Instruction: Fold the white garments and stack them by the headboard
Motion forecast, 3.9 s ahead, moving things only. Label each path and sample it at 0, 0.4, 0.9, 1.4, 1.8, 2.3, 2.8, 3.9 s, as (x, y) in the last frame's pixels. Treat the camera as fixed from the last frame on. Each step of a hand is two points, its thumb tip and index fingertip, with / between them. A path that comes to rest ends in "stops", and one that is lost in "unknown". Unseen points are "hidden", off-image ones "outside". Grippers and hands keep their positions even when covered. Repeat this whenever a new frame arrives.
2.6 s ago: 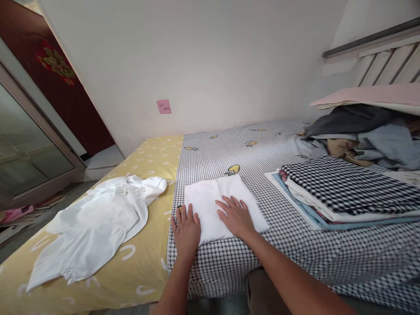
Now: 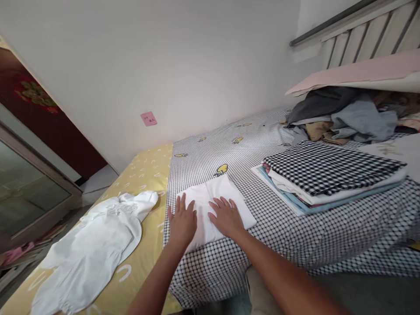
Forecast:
left hand: (191, 211)/(193, 202) (206, 214)/(205, 206) (208, 212)/(203, 204) (209, 215)/(204, 205) (208, 216)/(205, 206) (206, 216)/(204, 206) (207, 214)/(202, 205) (173, 235)/(169, 225)
right hand: (209, 213)/(209, 202) (209, 211)/(208, 202) (228, 217)/(224, 206) (247, 202)/(243, 189) (200, 201)/(200, 194) (201, 201)/(198, 192) (238, 201)/(239, 190) (230, 237)/(207, 223)

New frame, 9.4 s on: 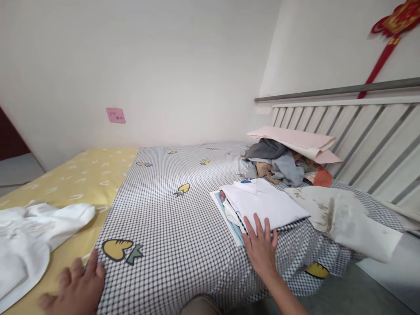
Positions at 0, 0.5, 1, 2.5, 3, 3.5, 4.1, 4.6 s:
white short-sleeved blouse: (20, 254) (20, 254) (20, 254) hidden outside outside (66, 308) (66, 306)
right hand: (245, 233)/(244, 218) (222, 260)/(218, 240) (177, 252)/(179, 236) (161, 258)/(167, 239) (165, 253)/(164, 238) (163, 252)/(165, 236) stops

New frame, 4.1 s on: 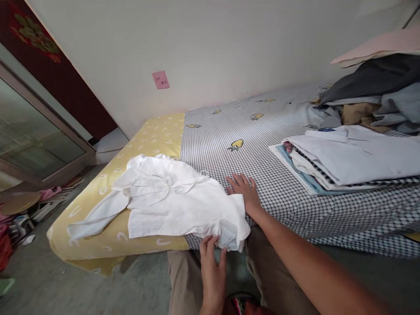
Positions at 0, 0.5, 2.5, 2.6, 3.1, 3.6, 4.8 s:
white short-sleeved blouse: (180, 203) (183, 200) hidden hidden hidden (223, 192) (225, 200)
left hand: (220, 248)/(219, 238) (237, 236)/(234, 230) unknown

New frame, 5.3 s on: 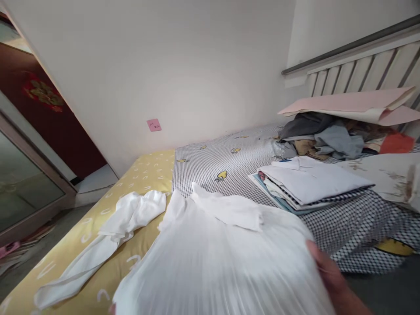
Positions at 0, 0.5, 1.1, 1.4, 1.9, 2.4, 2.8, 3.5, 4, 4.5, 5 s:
white short-sleeved blouse: (208, 225) (197, 214) (211, 206) (211, 208) (217, 215) (206, 202) (208, 204) (214, 212) stops

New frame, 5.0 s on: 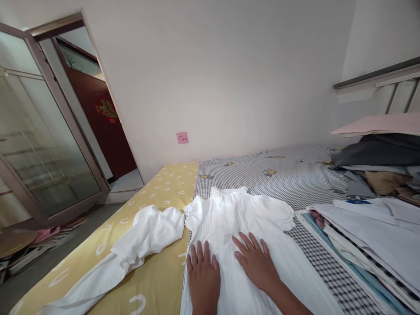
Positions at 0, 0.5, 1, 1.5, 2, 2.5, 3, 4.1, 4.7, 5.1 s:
left hand: (214, 258)/(208, 243) (214, 258)/(208, 242) (211, 258)/(206, 243) (211, 258)/(206, 243) (210, 258)/(205, 243) (209, 259)/(205, 244) (209, 259)/(205, 244) (210, 259)/(205, 244) (210, 258)/(205, 244) (208, 244)/(207, 235)
right hand: (236, 252)/(233, 239) (244, 254)/(240, 241) (271, 249)/(271, 236) (226, 243)/(227, 230) (228, 245)/(227, 232) (234, 256)/(230, 243) (235, 257)/(232, 243) (234, 249)/(233, 236) (237, 250)/(233, 238) (239, 250)/(235, 238)

